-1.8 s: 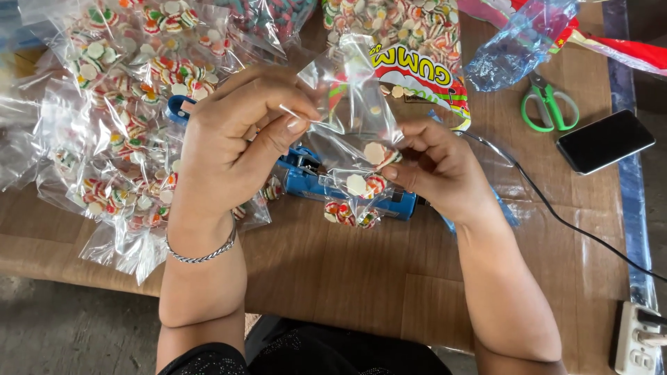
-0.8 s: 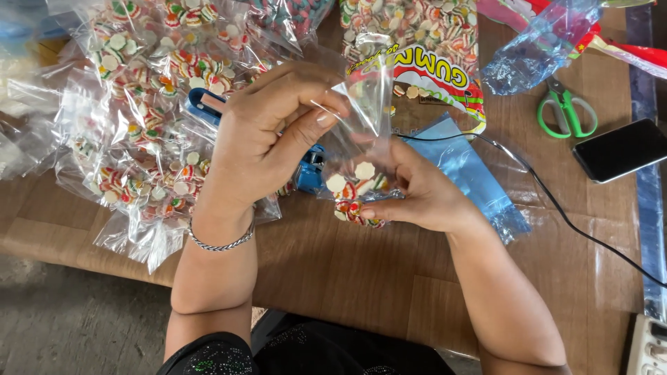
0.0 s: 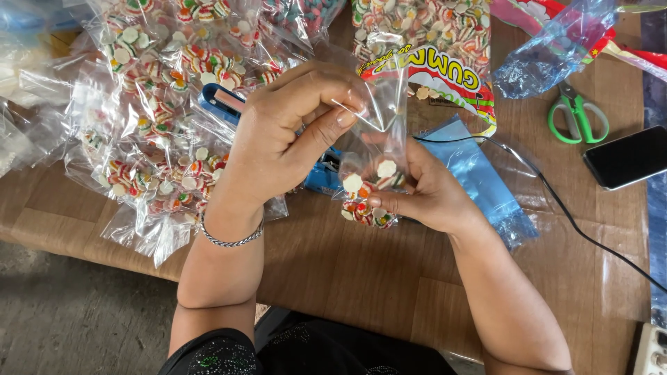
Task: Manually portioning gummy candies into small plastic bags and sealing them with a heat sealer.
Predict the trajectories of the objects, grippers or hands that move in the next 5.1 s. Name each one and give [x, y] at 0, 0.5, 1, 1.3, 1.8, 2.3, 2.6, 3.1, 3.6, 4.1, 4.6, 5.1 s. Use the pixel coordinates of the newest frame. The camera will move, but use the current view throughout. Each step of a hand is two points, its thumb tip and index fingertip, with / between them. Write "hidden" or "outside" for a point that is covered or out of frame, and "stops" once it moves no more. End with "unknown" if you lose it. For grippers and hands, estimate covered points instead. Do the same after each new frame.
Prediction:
small clear bag of gummies: [375, 133] [376, 139] [531, 74] [516, 74] [501, 80] [490, 81] [491, 81] [493, 79] [476, 87] [440, 114] [449, 113] [552, 70]
left hand: [349, 107]/[360, 110] [353, 115]/[367, 116] [393, 131]/[400, 125] [381, 126]/[400, 118] [399, 118]/[395, 113] [393, 119]/[399, 117] [406, 117]/[408, 109] [413, 114]/[412, 105] [420, 84]/[441, 80] [436, 75]/[455, 76] [462, 95]/[474, 77] [384, 114]/[386, 123]
right hand: [369, 198]/[364, 137] [369, 205]/[359, 153] [489, 136]/[492, 101] [482, 127]/[488, 93] [471, 124]/[476, 94] [464, 128]/[466, 100] [465, 128]/[467, 100] [465, 127]/[468, 103] [451, 138]/[452, 113] [425, 149]/[424, 134] [423, 154]/[424, 127] [506, 123]/[518, 95]

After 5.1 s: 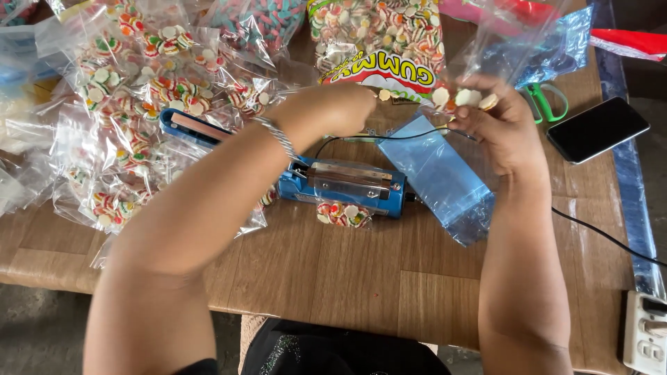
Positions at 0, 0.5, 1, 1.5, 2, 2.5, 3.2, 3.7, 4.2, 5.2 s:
small clear bag of gummies: [490, 57] [456, 70] [406, 101] [449, 73] [471, 62] [420, 92] [399, 114] [371, 170] [491, 116] [500, 122]
small clear bag of gummies: [345, 204] [345, 204] [345, 204] [345, 204] [345, 204] [345, 204] [345, 204] [345, 204] [345, 208] [342, 315]
left hand: [346, 119]/[351, 127] [370, 115]/[372, 102] [418, 23]/[413, 37] [369, 50]/[355, 64] [379, 120]/[383, 106] [423, 29]/[420, 43] [402, 110]/[357, 103] [356, 198]/[331, 178] [315, 233]/[305, 200] [309, 333]/[328, 315]
right hand: [459, 112]/[465, 85] [431, 120]/[436, 95] [397, 142]/[396, 116] [425, 124]/[429, 92] [438, 113]/[443, 84] [405, 138]/[403, 114] [387, 160]/[381, 140] [378, 183]/[377, 178] [513, 107]/[534, 97] [533, 101]/[541, 99]

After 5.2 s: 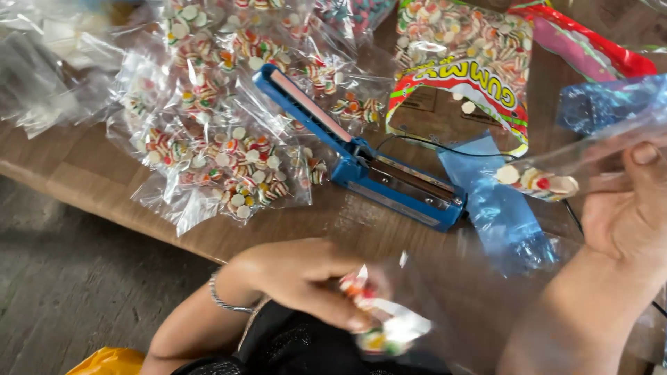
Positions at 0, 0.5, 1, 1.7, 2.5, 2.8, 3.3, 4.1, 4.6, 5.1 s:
small clear bag of gummies: [584, 161] [554, 168] [548, 162] [422, 150] [403, 190] [413, 178] [419, 179] [426, 183] [414, 185] [417, 186]
small clear bag of gummies: [391, 310] [237, 165] [184, 40] hidden hidden hidden hidden hidden hidden hidden
blue heat sealer: [375, 179] [375, 179] [375, 179] [375, 179] [375, 179] [375, 179] [375, 179] [375, 179] [387, 173] [405, 165]
left hand: [363, 319]/[379, 306] [228, 204]/[236, 176] [189, 54]/[190, 64] [410, 179]/[410, 165] [413, 175]/[404, 165] [412, 147]/[411, 135] [402, 147]/[409, 136] [394, 145]/[404, 146] [202, 77]/[194, 50] [360, 55]/[381, 32]
right hand: [630, 149]/[638, 150] [641, 163]/[606, 150] [607, 138]/[605, 136] [443, 184]/[450, 174] [446, 208]/[455, 204] [445, 170]/[453, 174] [444, 168]/[446, 167] [443, 169]/[419, 161] [442, 173]/[418, 168] [444, 173]/[419, 168]

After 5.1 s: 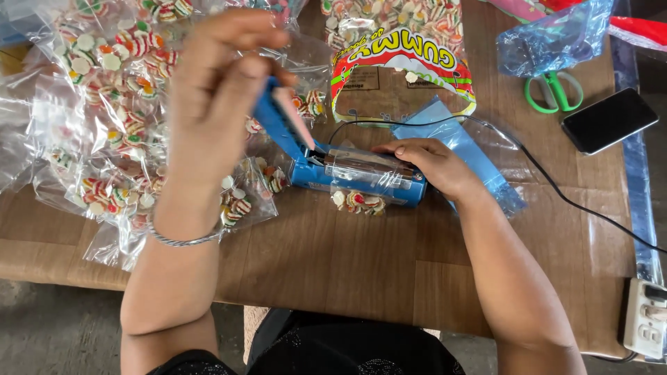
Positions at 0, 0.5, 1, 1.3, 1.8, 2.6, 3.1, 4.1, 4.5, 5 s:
small clear bag of gummies: [364, 181] [381, 199] [381, 199] [381, 199] [372, 189] stops
blue heat sealer: [337, 170] [344, 164] [346, 164] [366, 166] [350, 165] [351, 165] [351, 167] [355, 171] [358, 175] [345, 168]
left hand: [257, 62]/[275, 30] [453, 156]/[471, 120] [456, 154]/[457, 124] [384, 118]/[391, 99] [356, 211]/[367, 182] [343, 207]/[368, 168] [341, 207]/[366, 166] [320, 179]/[339, 154] [498, 129]/[506, 90] [483, 155]/[476, 138]
right hand: [399, 151]/[375, 152] [402, 151]/[383, 151] [401, 151]/[384, 158] [392, 162]/[380, 154] [393, 166]/[386, 156] [399, 160]/[400, 143] [401, 150]/[399, 142] [408, 146]/[417, 160] [412, 141]/[414, 156] [415, 148]/[414, 161]

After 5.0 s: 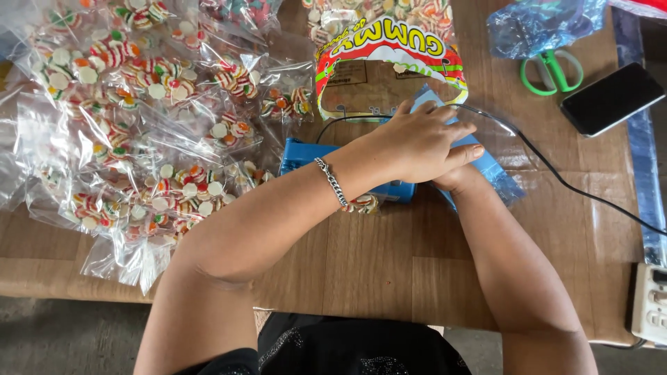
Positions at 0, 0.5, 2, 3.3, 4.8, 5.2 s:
small clear bag of gummies: [362, 202] [362, 202] [362, 202] [359, 185] [357, 193] [357, 193]
blue heat sealer: [339, 169] [344, 167] [350, 180] [324, 175] [322, 170] [322, 170]
left hand: [480, 149]/[474, 130] [484, 152]/[462, 143] [435, 133]/[423, 148] [412, 225]/[391, 161] [299, 246]/[296, 245] [262, 248]/[263, 246]
right hand: [410, 142]/[411, 155] [435, 179]/[433, 187] [402, 133]/[396, 143] [395, 141]/[366, 148] [408, 132]/[385, 124] [469, 159]/[461, 148]

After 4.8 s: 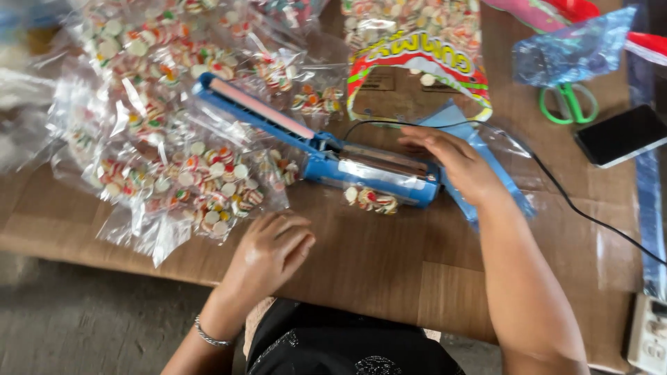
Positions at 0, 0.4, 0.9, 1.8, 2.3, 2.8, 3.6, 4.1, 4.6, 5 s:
empty clear plastic bag: hidden hidden hidden [484, 177] [486, 91] [424, 120] [406, 156] [436, 133] [453, 131] [503, 119]
left hand: [310, 237]/[307, 236] [274, 234]/[275, 233] [293, 230]/[300, 223] [396, 191]/[423, 131] [403, 129]/[410, 126] [427, 148]/[432, 104] [417, 147]/[426, 99] [414, 130]/[412, 94] [467, 171]/[456, 130] [495, 135]/[481, 116]
right hand: [428, 140]/[405, 131] [483, 172]/[476, 161] [524, 237]/[526, 222] [567, 141]/[532, 125] [585, 91]/[504, 80] [411, 188]/[434, 128] [442, 156]/[420, 171] [471, 138]/[487, 133] [466, 135]/[474, 145] [518, 112]/[515, 136]

